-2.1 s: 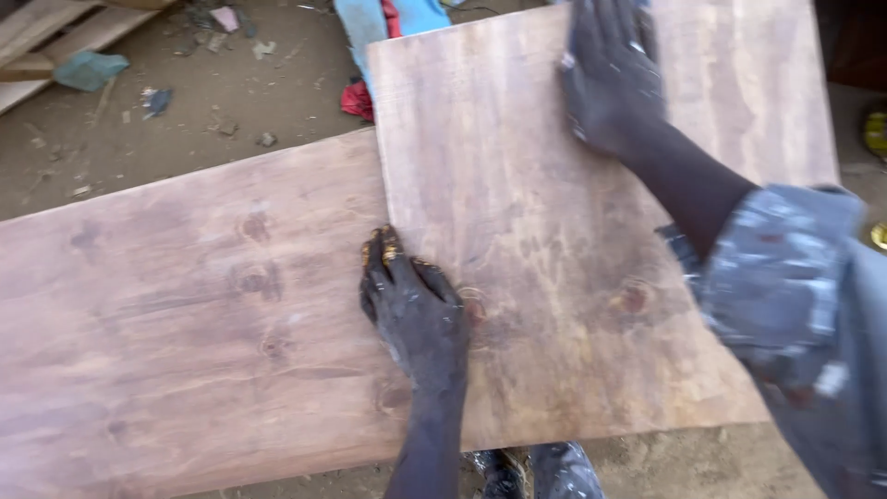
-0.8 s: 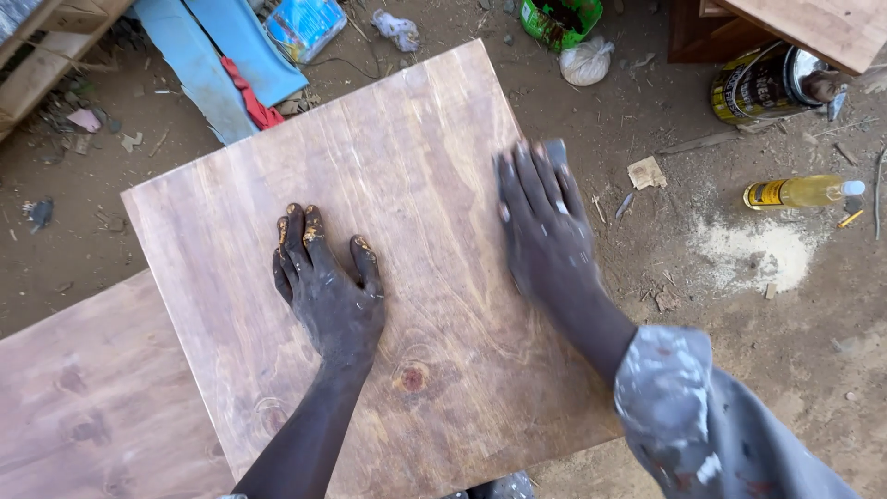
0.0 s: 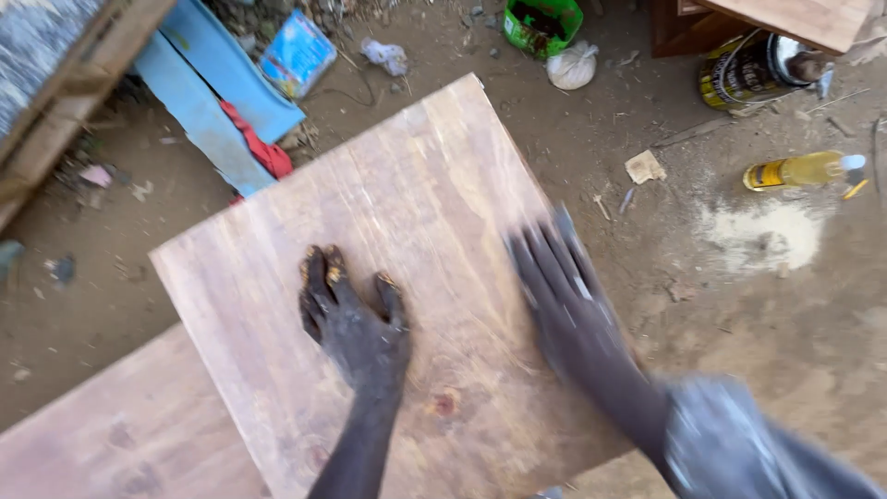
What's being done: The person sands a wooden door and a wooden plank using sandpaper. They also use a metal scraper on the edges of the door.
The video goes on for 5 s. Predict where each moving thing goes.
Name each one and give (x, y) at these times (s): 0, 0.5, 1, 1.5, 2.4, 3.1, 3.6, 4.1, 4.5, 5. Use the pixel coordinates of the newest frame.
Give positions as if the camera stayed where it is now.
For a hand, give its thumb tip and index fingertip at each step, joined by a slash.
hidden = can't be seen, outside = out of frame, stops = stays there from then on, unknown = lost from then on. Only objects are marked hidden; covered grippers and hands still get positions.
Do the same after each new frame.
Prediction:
folded gray sandpaper: (547, 243) (520, 277) (553, 354) (571, 413) (485, 362) outside (495, 415) (500, 495) (469, 497) (317, 423)
left hand: (379, 275)/(330, 247) (386, 274)/(335, 245) (380, 270)/(335, 246) (379, 271)/(333, 247) (391, 273)/(326, 247) outside/(458, 490) (548, 446)/(492, 391) outside/(500, 483) outside/(466, 485) (360, 429)/(304, 400)
right hand: (530, 278)/(508, 230) (494, 311)/(473, 263) (538, 387)/(512, 342) (550, 451)/(538, 402) (455, 416)/(454, 357) (409, 362)/(381, 329) (409, 379)/(378, 349) (406, 380)/(379, 344) (406, 377)/(378, 344) (389, 378)/(367, 347)

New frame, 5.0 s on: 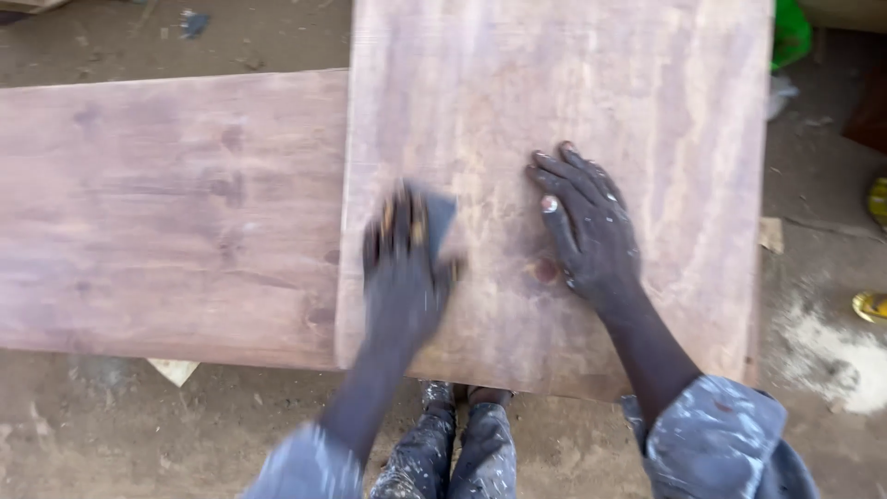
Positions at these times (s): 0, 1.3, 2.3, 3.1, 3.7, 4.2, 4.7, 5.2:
square wooden cabinet door with hinges: (552, 173) (552, 173) (576, 14) (523, 158) (531, 251) (539, 230) (539, 227) (538, 211)
folded gray sandpaper: (423, 222) (305, 297) (241, 65) (206, 18) (292, 184) (307, 186) (353, 210) (380, 197)
left hand: (457, 251)/(422, 196) (337, 316)/(298, 304) (212, 45)/(232, 105) (229, 38)/(238, 13) (307, 206)/(301, 190) (316, 202)/(310, 185) (346, 245)/(331, 182) (415, 214)/(376, 164)
right hand: (549, 198)/(531, 169) (637, 175)/(736, 136) outside (807, 101)/(766, 99) (726, 196)/(724, 224) (713, 166)/(750, 198) (729, 167)/(748, 187) (411, 148)/(408, 104)

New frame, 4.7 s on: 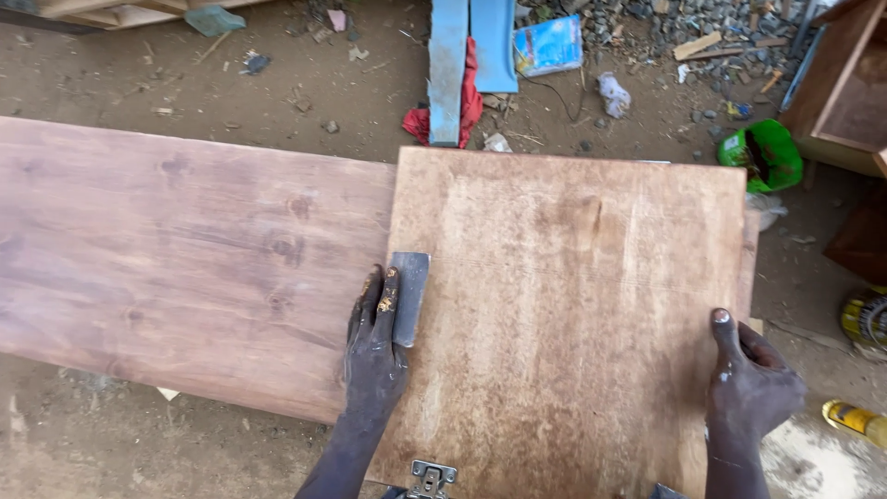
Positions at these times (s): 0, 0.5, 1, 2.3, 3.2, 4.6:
folded gray sandpaper: (405, 298) (426, 284) (427, 156) (396, 422) (455, 234) (465, 136)
left hand: (393, 326)/(392, 274) (453, 304)/(426, 256) (455, 173)/(431, 131) (415, 449)/(406, 406) (473, 257)/(471, 217) (488, 158)/(455, 114)
right hand: (722, 310)/(736, 326) (461, 253)/(464, 216) (460, 229)/(463, 190) (465, 225)/(463, 189) (498, 224)/(507, 193) (469, 230)/(506, 182)

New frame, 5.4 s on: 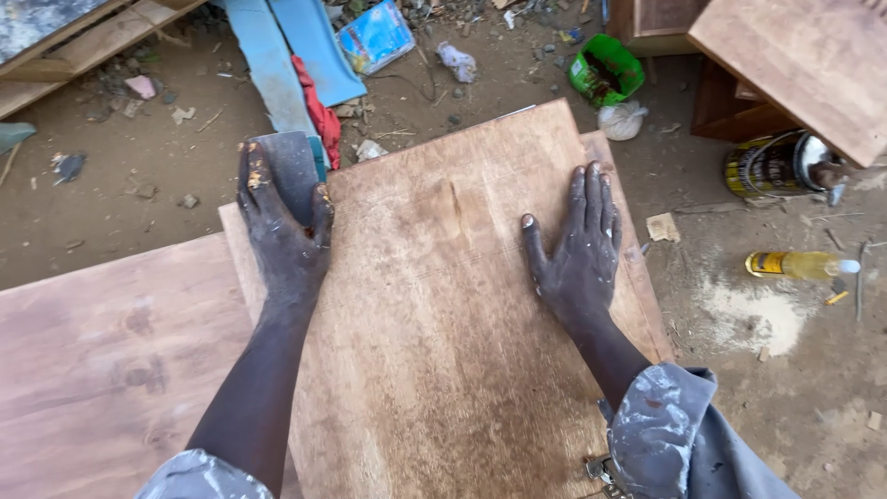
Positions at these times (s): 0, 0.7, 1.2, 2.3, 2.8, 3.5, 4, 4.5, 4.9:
folded gray sandpaper: (288, 169) (122, 249) (296, 243) stops
left hand: (325, 188)/(255, 145) (124, 269)/(51, 254) (319, 256)/(281, 215) (326, 256)/(291, 214) stops

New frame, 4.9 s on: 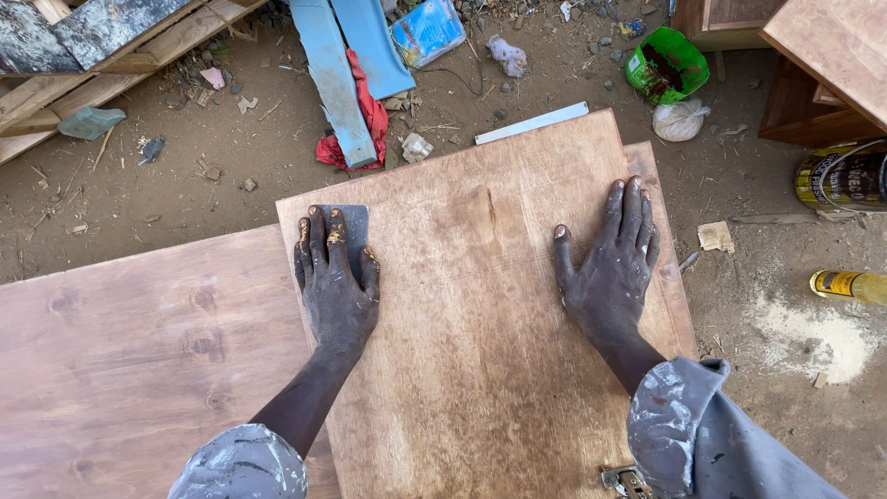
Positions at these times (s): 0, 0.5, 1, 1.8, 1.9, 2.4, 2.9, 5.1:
folded gray sandpaper: (341, 238) (470, 297) (507, 364) (482, 148) (510, 240) (526, 221) (569, 244) (524, 162)
left hand: (366, 252)/(337, 212) (496, 327)/(478, 274) (545, 389)/(505, 334) (523, 159)/(476, 124) (547, 264)/(515, 221) (554, 266)/(528, 220) (571, 274)/(586, 225) (531, 181)/(518, 141)
right hand: (559, 229)/(620, 184) (557, 233)/(618, 186) (570, 236)/(626, 189) (575, 233)/(625, 187) (576, 240)/(625, 190) (632, 226)/(647, 184) (659, 242)/(696, 210) (643, 230)/(658, 192)

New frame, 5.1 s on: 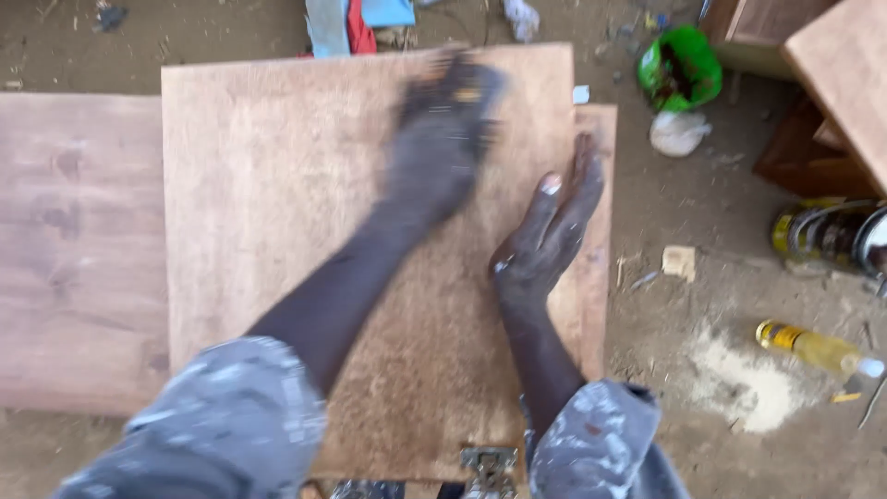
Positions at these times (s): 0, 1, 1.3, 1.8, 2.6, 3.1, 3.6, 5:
folded gray sandpaper: (471, 94) (557, 264) (568, 367) (565, 440) (566, 332) (562, 319) (555, 242) (491, 369)
left hand: (473, 118)/(470, 68) (553, 303)/(557, 239) (555, 408)/(570, 369) (455, 312)/(425, 266) (449, 322)/(433, 276) (447, 323)/(433, 281) (450, 329)/(431, 284) (487, 391)/(497, 341)
right hand: (559, 182)/(593, 147) (711, 381)/(629, 306) (581, 379)/(583, 327) (551, 479)/(558, 413) (537, 363)/(545, 298) (526, 354)/(535, 297) (525, 270)/(537, 207) (537, 347)/(530, 285)

